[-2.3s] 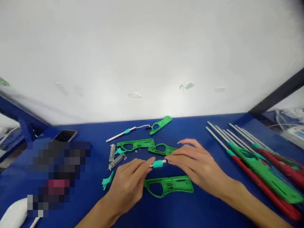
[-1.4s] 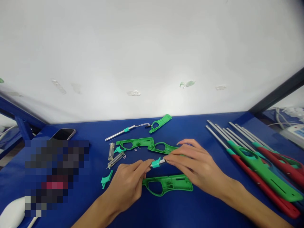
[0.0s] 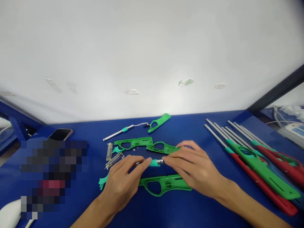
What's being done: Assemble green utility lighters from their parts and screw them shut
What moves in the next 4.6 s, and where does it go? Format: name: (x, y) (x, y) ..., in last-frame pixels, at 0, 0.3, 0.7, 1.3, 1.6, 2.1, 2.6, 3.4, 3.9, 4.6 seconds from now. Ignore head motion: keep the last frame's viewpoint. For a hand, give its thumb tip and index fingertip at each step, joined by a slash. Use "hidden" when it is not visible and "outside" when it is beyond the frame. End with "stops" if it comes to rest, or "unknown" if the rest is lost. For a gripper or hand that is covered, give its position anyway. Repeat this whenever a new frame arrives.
metal nozzle tube with teal collar and wires: (154, 163) (153, 162) (154, 164) (151, 166) (150, 165) (148, 171) (136, 186) (134, 189) (133, 194) (132, 197)
left hand: (140, 164)/(151, 160) (140, 163)/(150, 158) (144, 166)/(152, 158) (145, 169)/(150, 163) (143, 168)/(151, 162) (140, 174)/(148, 167) (127, 191)/(136, 184) (124, 193)/(134, 186) (124, 199)/(133, 193) (122, 199)/(131, 195)
right hand: (171, 161)/(164, 161) (169, 164)/(160, 158) (167, 162)/(162, 160) (167, 164)/(162, 163) (168, 162)/(163, 160) (164, 170)/(159, 168) (154, 178)/(146, 182) (151, 186)/(144, 184) (150, 189)/(143, 186) (149, 195)/(141, 189)

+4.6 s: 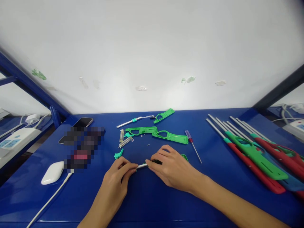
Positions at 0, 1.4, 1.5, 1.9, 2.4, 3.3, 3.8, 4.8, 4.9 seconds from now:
metal nozzle tube with teal collar and wires: (140, 167) (131, 166) (131, 166) (130, 166) (131, 166) (132, 166) (131, 166) (131, 168) (134, 168)
green lighter shell half: (169, 161) (160, 169) (161, 169) (161, 168) (161, 168) (163, 165) (164, 166) stops
left hand: (132, 167)/(139, 166) (141, 164)/(147, 163) (141, 164)/(147, 162) (140, 165)/(146, 162) (141, 166)/(148, 161) (141, 165)/(148, 162) (140, 167)/(148, 163) (140, 167)/(146, 160) (140, 167)/(142, 155)
right hand: (153, 166)/(146, 162) (153, 164)/(150, 165) (154, 164)/(150, 166) (154, 162)/(150, 163) (155, 163)/(152, 164) (150, 170)/(150, 165) (151, 170)/(149, 165) (150, 174)/(146, 164) (150, 174)/(147, 164)

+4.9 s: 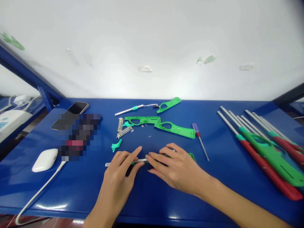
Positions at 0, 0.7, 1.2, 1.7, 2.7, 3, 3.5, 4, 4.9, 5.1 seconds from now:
metal nozzle tube with teal collar and wires: (133, 162) (133, 165) (139, 161) (138, 159) (137, 161) (138, 162) (137, 164) stops
green lighter shell half: (168, 161) (170, 161) (174, 161) stops
teal plastic trigger: (128, 124) (128, 124) (128, 124) (128, 124) (132, 139) (148, 158) (156, 159) (156, 160) (154, 158) (157, 161)
left hand: (140, 160)/(142, 148) (134, 166)/(143, 159) (129, 138)/(134, 134) (129, 126)/(128, 120) (133, 140)/(133, 132) (149, 160)/(150, 155) (157, 160)/(159, 157) (157, 162)/(159, 158) (154, 161)/(155, 157) (155, 164)/(159, 159)
right hand: (151, 170)/(147, 158) (151, 169)/(147, 159) (162, 157)/(156, 144) (176, 153)/(171, 150) (174, 153)/(170, 152) (173, 153)/(173, 154) (173, 153)/(169, 153) (173, 153)/(170, 153) (176, 166)/(178, 159) (176, 165)/(178, 162)

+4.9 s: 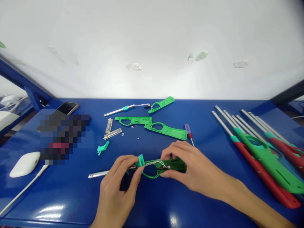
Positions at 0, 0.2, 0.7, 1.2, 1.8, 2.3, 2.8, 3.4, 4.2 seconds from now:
metal nozzle tube with teal collar and wires: (123, 170) (123, 170) (124, 169) (126, 167) (129, 168) (130, 168) (127, 169) (127, 168) (124, 169)
teal plastic trigger: (140, 162) (142, 166) (134, 168) (153, 169) (155, 168) (157, 166) (158, 168) (159, 168) (159, 165)
left hand: (139, 166)/(140, 161) (140, 169)/(144, 164) (134, 169)/(138, 159) (148, 170)/(149, 173) (141, 168)/(149, 166) (146, 167)/(152, 165) (145, 168)/(154, 167) (146, 164)/(153, 167) (148, 165)/(154, 164)
right hand: (163, 171)/(164, 164) (163, 170)/(165, 167) (164, 168)/(164, 166) (164, 166)/(164, 165) (166, 165)/(165, 166) (166, 164)/(168, 167) (167, 167)/(169, 174) (166, 168)/(170, 173) (165, 167)/(165, 163)

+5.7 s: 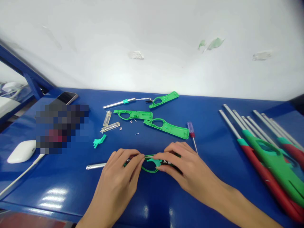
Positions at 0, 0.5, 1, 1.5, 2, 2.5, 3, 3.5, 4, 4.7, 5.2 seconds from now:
metal nozzle tube with teal collar and wires: (123, 163) (122, 163) (121, 164) (122, 164) (120, 164) (121, 163) (120, 163) (120, 164) (120, 164) (120, 164) (116, 164)
left hand: (139, 160)/(146, 158) (141, 158)/(146, 157) (140, 159)/(145, 158) (140, 159)/(145, 157) (141, 158)/(145, 157) (140, 159)/(145, 158) (141, 159)/(145, 159) (140, 160)/(146, 157) (140, 160)/(146, 157) (140, 160)/(146, 156) (148, 171)/(156, 162)
right hand: (160, 167)/(153, 160) (159, 165)/(154, 160) (159, 166)/(153, 160) (158, 168)/(154, 162) (158, 165)/(155, 159) (157, 166)/(155, 157) (158, 166)/(155, 158) (161, 165)/(158, 157) (168, 155)/(166, 158) (168, 151)/(169, 151) (168, 167)/(168, 167)

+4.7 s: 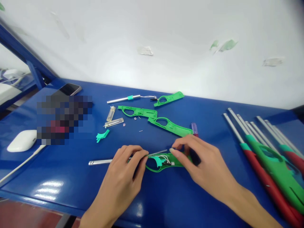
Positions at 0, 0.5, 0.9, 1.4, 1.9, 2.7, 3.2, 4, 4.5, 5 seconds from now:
left hand: (144, 156)/(150, 154) (152, 168)/(161, 160) (150, 165)/(160, 159) (151, 167)/(158, 156) (153, 166)/(158, 156) (154, 166)/(161, 156) (153, 162)/(162, 159) (153, 168)/(163, 158) (107, 129)/(104, 120) (113, 125)/(111, 121)
right hand: (173, 149)/(173, 150) (172, 165)/(171, 165) (174, 166)/(170, 168) (173, 164)/(173, 165) (172, 164)/(172, 163) (173, 162)/(170, 166) (173, 160)/(173, 166) (183, 155)/(178, 158) (183, 152)/(179, 155) (180, 156)/(174, 158)

